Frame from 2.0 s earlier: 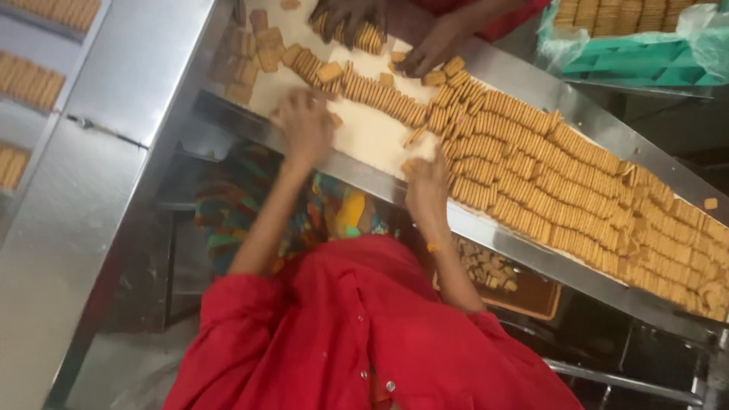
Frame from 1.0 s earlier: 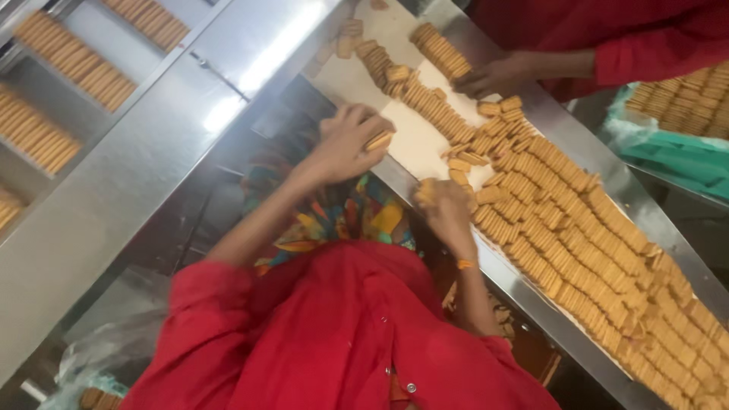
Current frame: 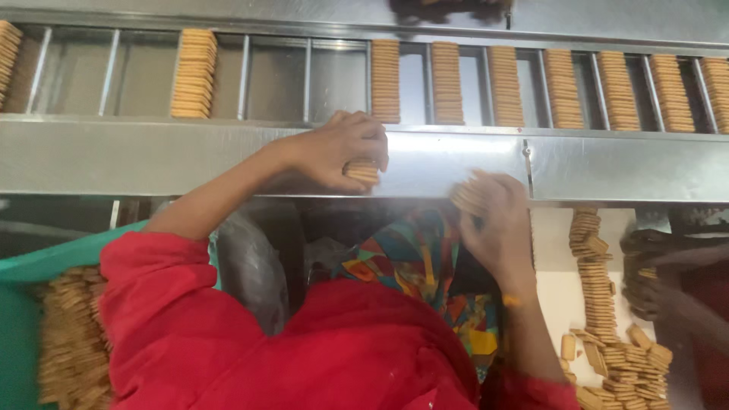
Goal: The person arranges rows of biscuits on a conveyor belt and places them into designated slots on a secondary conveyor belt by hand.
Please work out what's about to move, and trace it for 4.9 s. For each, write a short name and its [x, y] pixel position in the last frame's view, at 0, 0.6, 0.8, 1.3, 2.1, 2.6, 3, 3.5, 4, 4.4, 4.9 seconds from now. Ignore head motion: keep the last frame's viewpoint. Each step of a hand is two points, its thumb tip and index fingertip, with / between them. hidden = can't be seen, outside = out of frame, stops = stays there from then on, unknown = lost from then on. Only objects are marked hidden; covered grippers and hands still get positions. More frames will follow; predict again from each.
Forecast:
small stack of biscuits: [360, 172] [411, 58] [446, 62] hidden hidden hidden hidden hidden hidden hidden hidden
small stack of biscuits: [469, 197] [412, 98] [442, 106] hidden hidden hidden hidden hidden hidden hidden hidden
row of biscuits: hidden hidden hidden hidden [591, 370] [582, 367] [561, 339] [570, 322] [552, 321] [438, 136] [483, 66]
left hand: [364, 189]/[378, 169] [363, 99]/[410, 57] [397, 121]/[437, 86] [562, 350]/[597, 343] [580, 318]/[603, 318] [567, 322]/[599, 331] [546, 325]/[568, 328] [549, 321]/[586, 309] [518, 267]/[540, 254] [441, 129]/[438, 114] [498, 35]/[511, 21]
right hand: [466, 208]/[477, 178] [412, 117]/[410, 80] [444, 171]/[452, 139] [586, 364]/[594, 356] [566, 378]/[619, 400] [570, 405]/[607, 409] [547, 343]/[579, 349] [570, 330]/[600, 330] [541, 313]/[561, 314] [441, 148]/[450, 115] [546, 104]/[561, 74]

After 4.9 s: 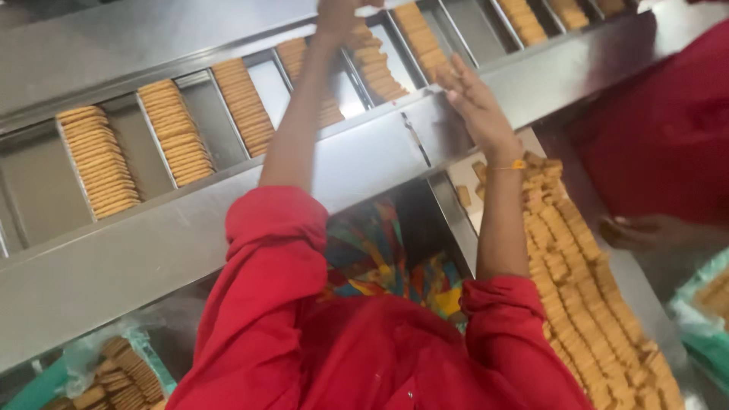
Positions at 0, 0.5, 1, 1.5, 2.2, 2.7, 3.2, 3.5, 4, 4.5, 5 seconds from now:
row of biscuits: hidden hidden [514, 219] [517, 244] [498, 230] [482, 223] [306, 129] [285, 115] hidden hidden hidden
right hand: [448, 97]/[451, 60] [440, 228]/[441, 213] [511, 243]/[545, 235] [522, 266]/[541, 252] [525, 248]/[530, 228] [475, 235]/[495, 218] [304, 156]/[314, 119] [304, 157]/[308, 111] [380, 234]/[389, 215] [488, 304]/[518, 294] [498, 318]/[521, 301]

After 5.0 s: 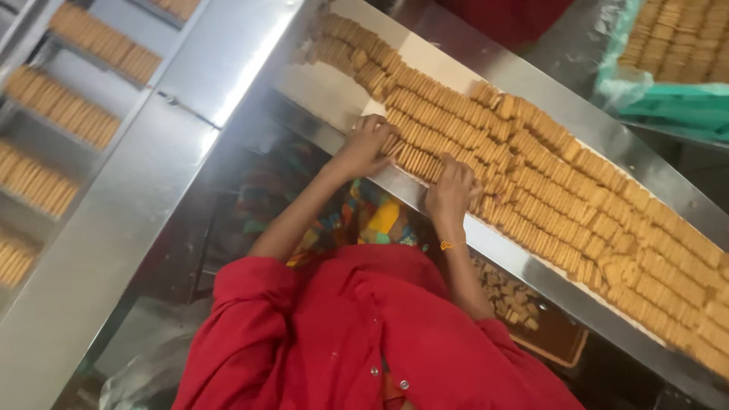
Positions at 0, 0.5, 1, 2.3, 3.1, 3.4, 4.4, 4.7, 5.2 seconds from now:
row of biscuits: [417, 162] [373, 159] [125, 171] hidden hidden hidden hidden hidden hidden
row of biscuits: hidden hidden hidden [373, 138] [375, 144] [376, 142] [120, 139] [146, 102] hidden
left hand: [389, 160]/[396, 131] [377, 173]/[374, 138] [127, 195]/[119, 153] [347, 147]/[356, 121] [219, 225]/[219, 196] [116, 296]/[95, 270] [109, 122]/[74, 70] [85, 115]/[42, 62] [143, 111]/[116, 60]
right hand: [436, 182]/[444, 154] [369, 172]/[378, 142] [150, 188]/[115, 142] [374, 168]/[394, 143] [338, 154]/[350, 136] [344, 157]/[356, 135] [157, 176]/[116, 159] [190, 89]/[139, 59] [177, 70]/[160, 44]

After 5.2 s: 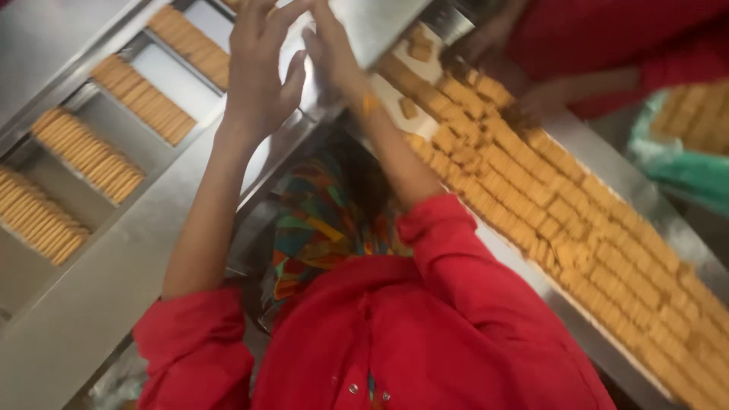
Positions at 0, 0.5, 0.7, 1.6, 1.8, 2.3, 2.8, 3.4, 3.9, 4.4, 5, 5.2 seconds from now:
row of biscuits: hidden hidden [458, 167] [479, 194] [481, 194] [462, 172] [241, 132] [189, 93] hidden hidden hidden hidden
row of biscuits: hidden hidden hidden hidden hidden hidden hidden hidden hidden [430, 169] [420, 158] [419, 145]
left hand: [301, 60]/[302, 10] [399, 136]/[409, 119] [420, 139]/[428, 127] [440, 179]/[461, 153] [444, 191]/[461, 164] [445, 178]/[460, 146] [248, 154]/[234, 116] [150, 54]/[146, 47] [367, 154]/[375, 147] [393, 166]/[406, 144] [410, 166]/[420, 144] [404, 155]/[410, 123]
right hand: [300, 36]/[290, 11] [464, 165]/[468, 151] [493, 185]/[504, 167] [502, 215]/[542, 192] [497, 219]/[525, 192] [464, 198]/[487, 173] [255, 152]/[244, 109] [214, 199]/[208, 153] [393, 188]/[399, 170] [460, 187]/[462, 168] [414, 181]/[425, 154] [409, 163]/[425, 128]

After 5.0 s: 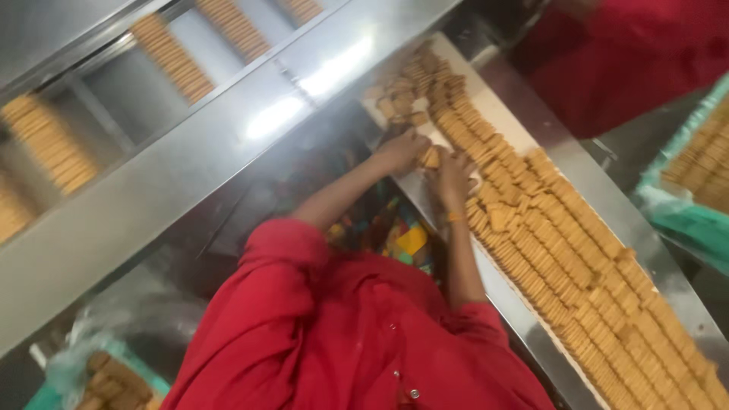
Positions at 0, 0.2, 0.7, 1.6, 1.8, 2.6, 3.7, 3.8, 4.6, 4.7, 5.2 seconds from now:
row of biscuits: [431, 157] [433, 138] [232, 29] hidden hidden hidden hidden hidden hidden hidden hidden
row of biscuits: hidden hidden hidden hidden hidden [472, 205] [454, 189] [422, 178] [210, 84] [222, 83] [235, 64]
left hand: [419, 164]/[432, 144] [417, 147]/[428, 115] [235, 11]/outside [297, 33]/[305, 18] [292, 32]/[303, 22] [447, 205]/[469, 185] [433, 157]/[450, 122] [379, 169]/[398, 136] [214, 53]/[231, 57] [229, 61]/[235, 61] [246, 91]/[247, 53]
right hand: [421, 179]/[436, 154] [421, 154]/[442, 123] [233, 46]/[239, 5] [326, 18]/[324, 11] [336, 17]/[334, 15] [495, 206]/[505, 187] [456, 216]/[469, 204] [452, 210]/[470, 195] [225, 132]/[216, 90] [262, 152]/[258, 120] [425, 117]/[427, 107]

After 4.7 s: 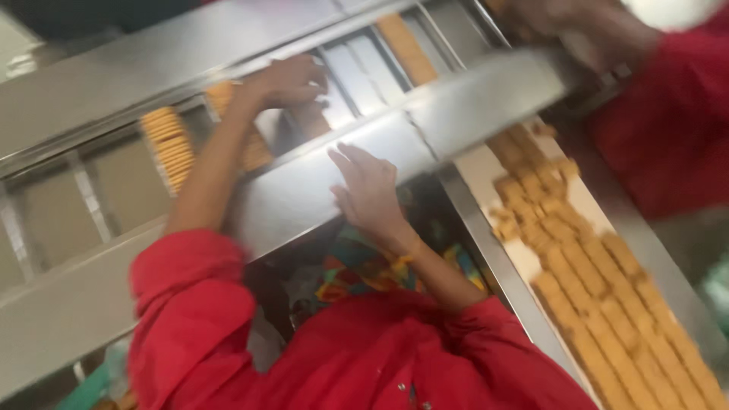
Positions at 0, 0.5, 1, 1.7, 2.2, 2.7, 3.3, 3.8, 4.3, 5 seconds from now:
row of biscuits: [308, 116] [321, 99] [361, 76] hidden hidden hidden hidden hidden hidden hidden
row of biscuits: hidden hidden hidden hidden [524, 250] [535, 257] [495, 227] [390, 57] [334, 30] hidden
left hand: [318, 97]/[320, 95] [329, 124]/[331, 88] [386, 106]/[389, 56] [480, 204]/[491, 195] [480, 219]/[492, 196] [504, 245]/[532, 224] [480, 231]/[496, 210] [379, 79]/[385, 45] [325, 21]/outside [458, 165]/[466, 158]
right hand: [348, 186]/[349, 156] [497, 153]/[499, 144] [395, 96]/[389, 98] [518, 233]/[527, 215] [558, 286]/[577, 272] [528, 279]/[578, 257] [490, 240]/[513, 217] [391, 76]/[407, 42] [324, 82]/[339, 44] [486, 208]/[498, 189]

